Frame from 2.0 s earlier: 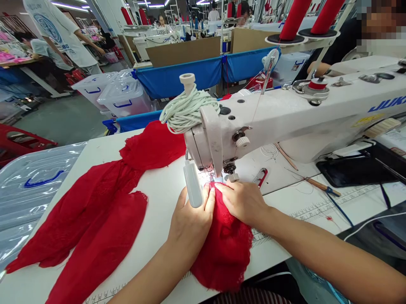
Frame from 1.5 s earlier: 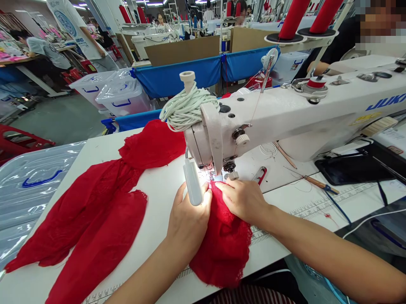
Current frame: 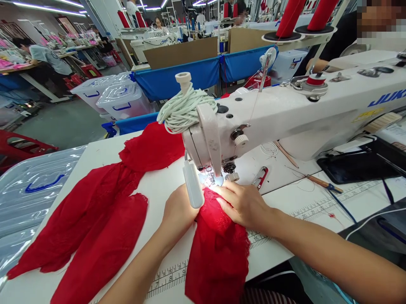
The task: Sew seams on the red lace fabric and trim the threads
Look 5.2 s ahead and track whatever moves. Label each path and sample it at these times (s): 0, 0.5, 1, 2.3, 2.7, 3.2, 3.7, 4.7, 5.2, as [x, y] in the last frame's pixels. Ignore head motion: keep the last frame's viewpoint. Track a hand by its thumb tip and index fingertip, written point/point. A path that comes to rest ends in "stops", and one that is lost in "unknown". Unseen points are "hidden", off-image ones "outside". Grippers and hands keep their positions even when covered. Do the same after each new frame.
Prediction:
red lace fabric piece: [218, 248] [216, 249] [219, 260] [210, 265] [212, 262] [212, 262] [231, 259] [228, 267] [217, 245]
red-handled thread snips: [260, 177] [262, 173] [257, 184] [237, 213] [237, 206] [235, 205] [246, 200] [262, 170] [262, 170]
left hand: [202, 196]/[205, 196] [204, 196]/[204, 199] [218, 202]/[204, 210] [220, 207]/[218, 210] [217, 202]/[209, 218] [217, 207]/[205, 209] [216, 208]/[203, 215] [218, 205]/[205, 212] [209, 188]/[208, 191]
right hand: [221, 198]/[219, 199] [235, 186]/[239, 189] [270, 183]/[260, 185] [224, 210]/[224, 210] [228, 204]/[226, 207] [225, 205]/[223, 206] [230, 216]/[239, 214] [220, 211]/[232, 211] [224, 189]/[218, 194]

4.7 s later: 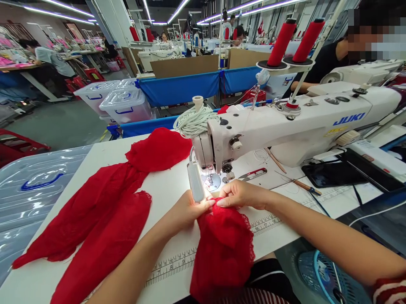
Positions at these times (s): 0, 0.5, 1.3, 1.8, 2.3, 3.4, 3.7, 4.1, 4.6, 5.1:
red lace fabric piece: [223, 249] [214, 236] [212, 237] [213, 235] stops
left hand: [217, 199]/[205, 206] [209, 187]/[207, 190] [208, 187]/[208, 193] [204, 184]/[205, 182] [213, 204]/[213, 191] [212, 205]/[211, 188] [213, 203]/[211, 187] [213, 204]/[212, 187] [212, 206]/[213, 189] [213, 206]/[214, 190]
right hand: [218, 205]/[228, 205] [221, 189]/[216, 193] [223, 191]/[215, 191] [224, 189]/[216, 189] [225, 189]/[215, 186] [227, 187]/[215, 185] [226, 188]/[216, 187] [225, 187]/[216, 186] [225, 189]/[218, 189] [225, 188]/[219, 191]

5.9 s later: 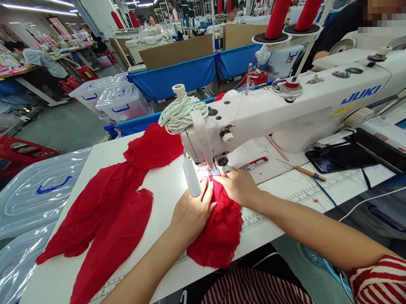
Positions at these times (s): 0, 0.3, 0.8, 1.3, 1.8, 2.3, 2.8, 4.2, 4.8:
left hand: [212, 200]/[212, 185] [212, 200]/[212, 184] [210, 198]/[211, 184] [211, 199]/[211, 184] [211, 198]/[210, 181] [210, 197]/[214, 183] [211, 197]/[210, 182] [203, 172]/[204, 175] [203, 171]/[206, 171]
right hand: [224, 181]/[219, 184] [225, 181]/[219, 184] [222, 181]/[218, 183] [223, 180]/[217, 181] [224, 179]/[216, 180] [224, 180]/[220, 183] [224, 180]/[220, 182] [224, 179]/[214, 175] [224, 177]/[214, 173]

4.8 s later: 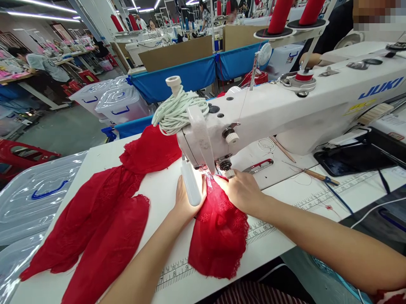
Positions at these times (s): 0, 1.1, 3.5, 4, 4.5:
red lace fabric piece: [219, 230] [221, 229] [225, 226] stops
left hand: [204, 175]/[207, 175] [204, 189]/[212, 189] unknown

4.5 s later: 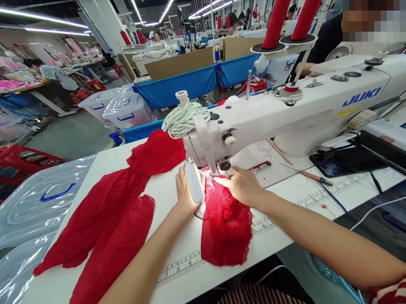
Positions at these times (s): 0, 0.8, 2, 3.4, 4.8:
right hand: [228, 180]/[220, 183] [227, 179]/[221, 181] [225, 179]/[222, 182] [224, 176]/[223, 175] [224, 181]/[221, 175]

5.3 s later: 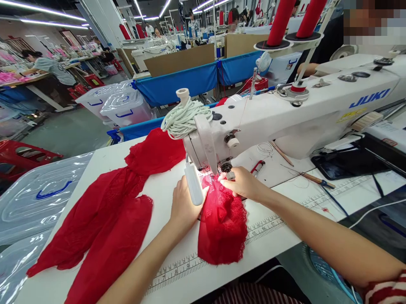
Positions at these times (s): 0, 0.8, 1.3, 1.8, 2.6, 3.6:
left hand: [205, 186]/[202, 184] [218, 182]/[211, 180] [205, 189]/[202, 185] [197, 205]/[217, 193] [219, 199]/[211, 194] [206, 189]/[206, 197]
right hand: [225, 184]/[224, 184] [228, 185]/[231, 189] [224, 185]/[229, 191] [220, 185]/[225, 182] [220, 186]/[231, 185] [229, 182]/[226, 189]

